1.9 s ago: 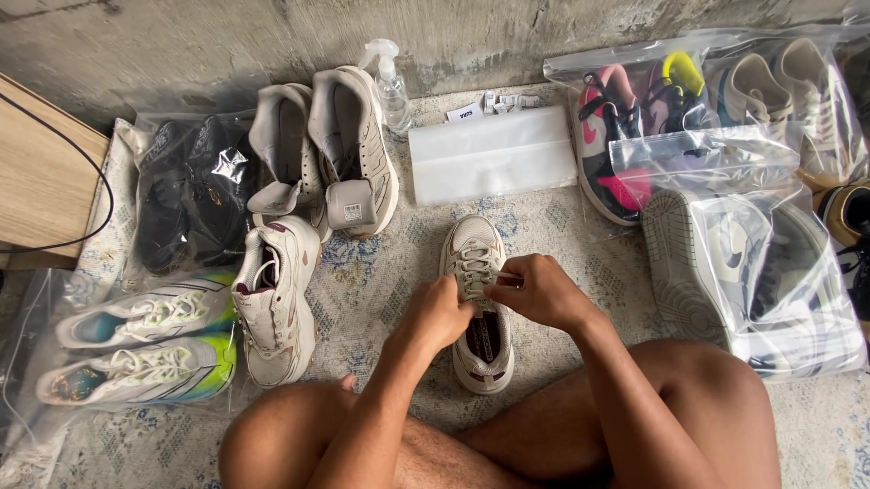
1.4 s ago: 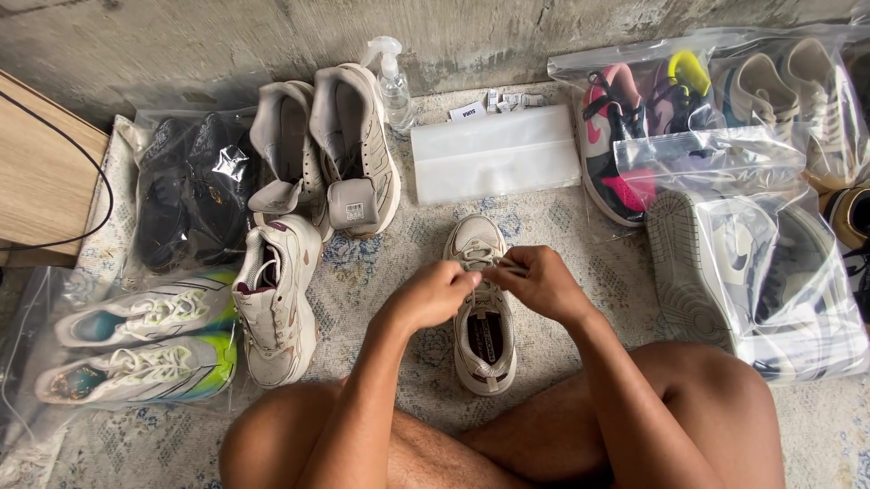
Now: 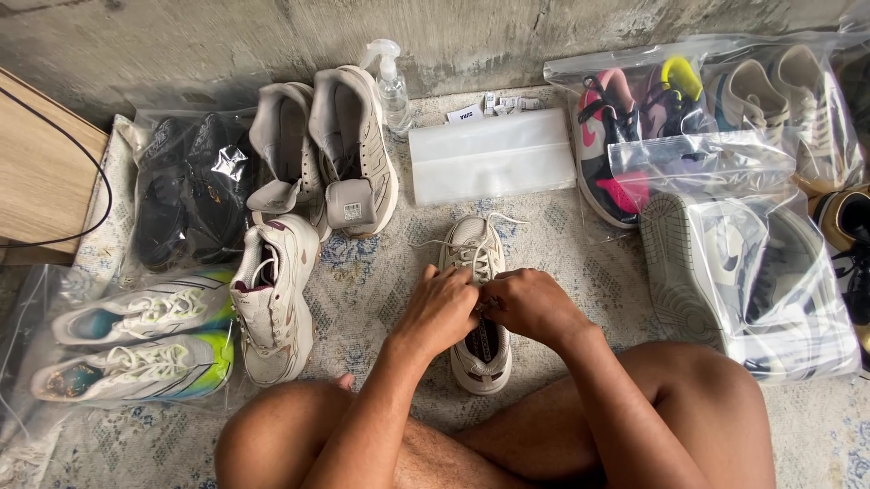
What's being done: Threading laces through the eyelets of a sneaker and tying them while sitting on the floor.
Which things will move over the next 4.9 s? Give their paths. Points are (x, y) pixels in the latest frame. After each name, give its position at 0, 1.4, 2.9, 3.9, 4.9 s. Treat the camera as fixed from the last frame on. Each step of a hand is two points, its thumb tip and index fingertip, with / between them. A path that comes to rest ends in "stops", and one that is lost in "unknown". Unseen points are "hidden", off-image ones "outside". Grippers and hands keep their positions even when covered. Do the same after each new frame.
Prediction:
off-white shoelace: (476, 266) (488, 240) (480, 235) (480, 264) (476, 263)
left hand: (468, 310)/(467, 305) (489, 225)/(491, 232) (476, 191)/(468, 146) (483, 271)/(469, 258) (466, 265)/(464, 265)
right hand: (491, 314)/(499, 309) (499, 229)/(493, 236) (489, 207)/(484, 207) (482, 293)/(484, 291) (481, 275)/(479, 269)

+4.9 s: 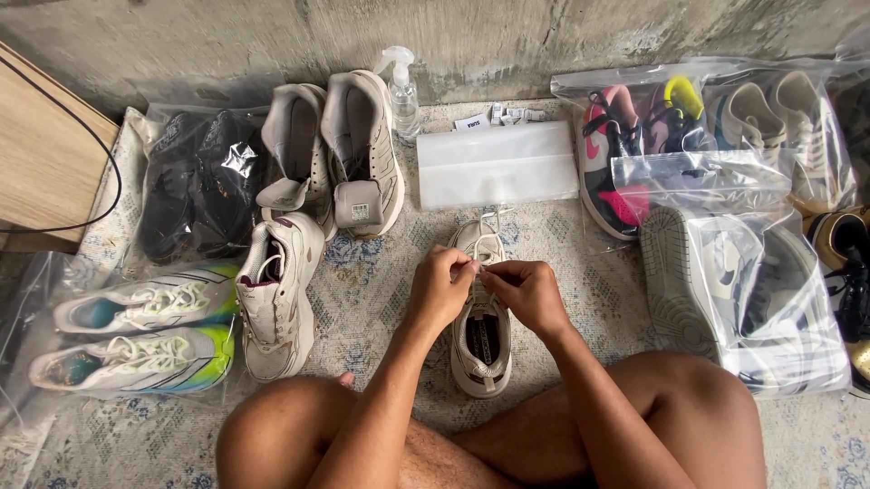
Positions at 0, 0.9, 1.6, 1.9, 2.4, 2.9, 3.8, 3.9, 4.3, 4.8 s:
off-white shoelace: (481, 268) (478, 290) (486, 288) (489, 284) (484, 270) (486, 265) (484, 271) (485, 271) (479, 269) (478, 275)
left hand: (471, 269)/(470, 269) (465, 325)/(470, 334) (479, 293)/(481, 285) (492, 292)/(484, 283) (486, 277)/(481, 270) (480, 293)/(481, 264) (483, 253)/(482, 282) (481, 249)/(482, 255) (459, 232)/(463, 230) (453, 257)/(445, 256)
right hand: (487, 279)/(485, 273) (481, 276)/(479, 280) (491, 272)/(489, 287) (489, 274)/(486, 284) (481, 272)/(477, 282) (482, 273)/(481, 281) (480, 282)/(480, 290) (478, 284)/(481, 292) (500, 260)/(492, 267) (500, 274)/(501, 294)

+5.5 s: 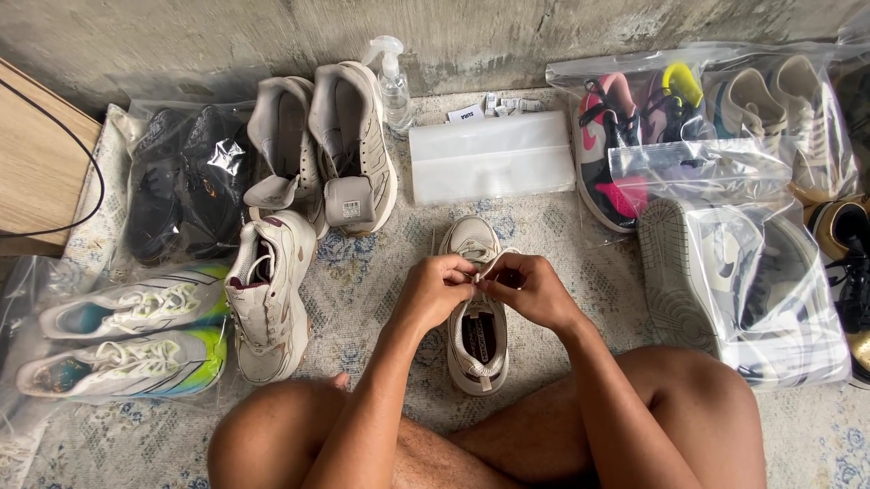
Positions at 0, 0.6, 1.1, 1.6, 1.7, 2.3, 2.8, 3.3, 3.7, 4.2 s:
left hand: (467, 293)/(473, 274) (462, 284)/(473, 260) (467, 282)/(476, 261) (465, 280)/(481, 260) (463, 285)/(478, 272) (448, 286)/(450, 293) (416, 297)/(419, 306) (462, 294)/(456, 292) (463, 299)/(453, 303) (450, 291)/(445, 302)
right hand: (485, 291)/(486, 285) (481, 269)/(478, 268) (483, 270)/(481, 272) (484, 278)/(480, 275) (486, 276)/(481, 272) (502, 269)/(503, 287) (522, 281)/(522, 293) (489, 302)/(491, 293) (492, 305)/(511, 309) (497, 291)/(502, 299)

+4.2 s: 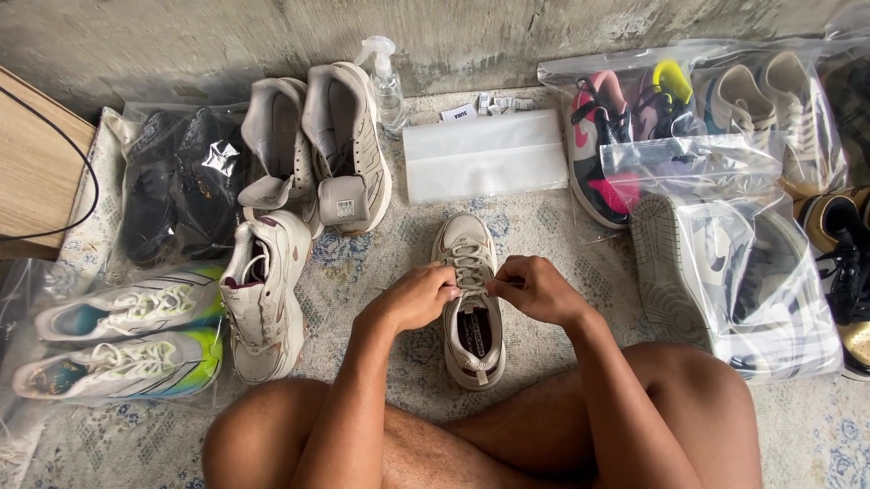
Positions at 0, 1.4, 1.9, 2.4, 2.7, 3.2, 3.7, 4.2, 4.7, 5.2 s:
off-white shoelace: (470, 281) (475, 272) (473, 273) (476, 265) (474, 264) (472, 268) (473, 275) (474, 279) (475, 288) (476, 279)
left hand: (447, 291)/(442, 302) (475, 266)/(467, 281) (465, 252)/(464, 269) (470, 263)/(478, 261) (464, 253)/(470, 258) (471, 266)/(474, 256) (461, 247)/(466, 246) (464, 253)/(465, 261) (449, 300)/(452, 297) (464, 285)/(463, 298)
right hand: (494, 291)/(499, 299) (486, 260)/(487, 275) (484, 254)/(477, 271) (488, 257)/(478, 242) (486, 255)/(480, 241) (485, 254)/(481, 244) (500, 242)/(490, 247) (495, 255)/(500, 262) (501, 298)/(497, 293) (492, 276)/(497, 295)

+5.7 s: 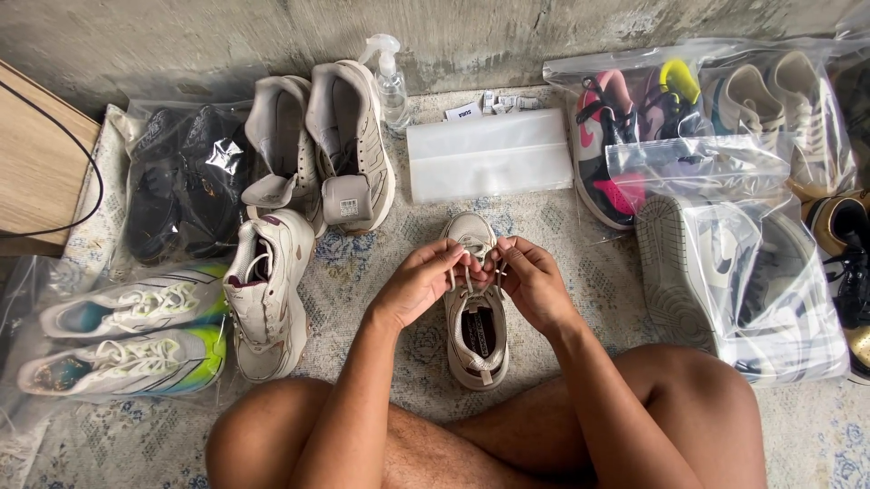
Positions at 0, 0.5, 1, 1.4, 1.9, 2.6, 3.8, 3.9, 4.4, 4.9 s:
left hand: (463, 246)/(467, 258) (477, 266)/(479, 255) (469, 258)/(480, 249) (473, 272)/(483, 262) (473, 258)/(481, 261) (477, 268)/(476, 261) (474, 266)/(474, 258) (476, 260)/(483, 253) (479, 274)/(465, 259) (471, 256)/(478, 245)
right hand: (503, 240)/(494, 256) (487, 257)/(478, 247) (487, 260)/(479, 244) (484, 262)/(479, 243) (483, 265)/(477, 248) (483, 260)/(476, 247) (479, 264)/(484, 251) (481, 265)/(486, 253) (484, 267)/(481, 256) (487, 254)/(482, 261)

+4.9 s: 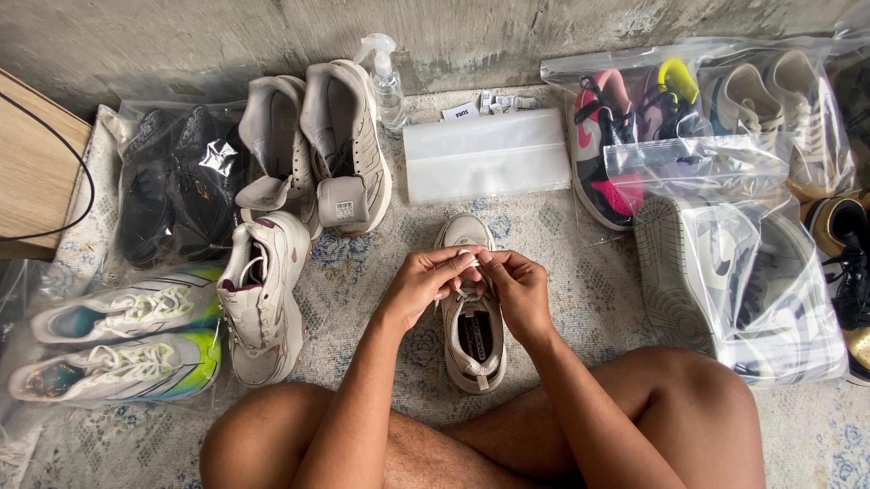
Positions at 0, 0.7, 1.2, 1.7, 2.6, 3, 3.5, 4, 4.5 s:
off-white shoelace: (470, 268) (473, 269) (475, 268) (469, 276) (468, 288) stops
left hand: (467, 256)/(475, 246) (464, 275)/(464, 263) (464, 274)/(480, 258) (456, 270)/(463, 259) (418, 290)/(428, 288) (420, 292)/(426, 270) (450, 289)/(453, 285) (449, 289)/(449, 291) (440, 282)/(440, 282)
right hand: (484, 255)/(479, 262) (484, 253)/(480, 263) (488, 255)/(484, 261) (494, 273)/(499, 281) (524, 280)/(535, 292) (520, 290)/(524, 293) (477, 320)/(497, 321) (482, 321)/(488, 322) (487, 339)/(502, 325)

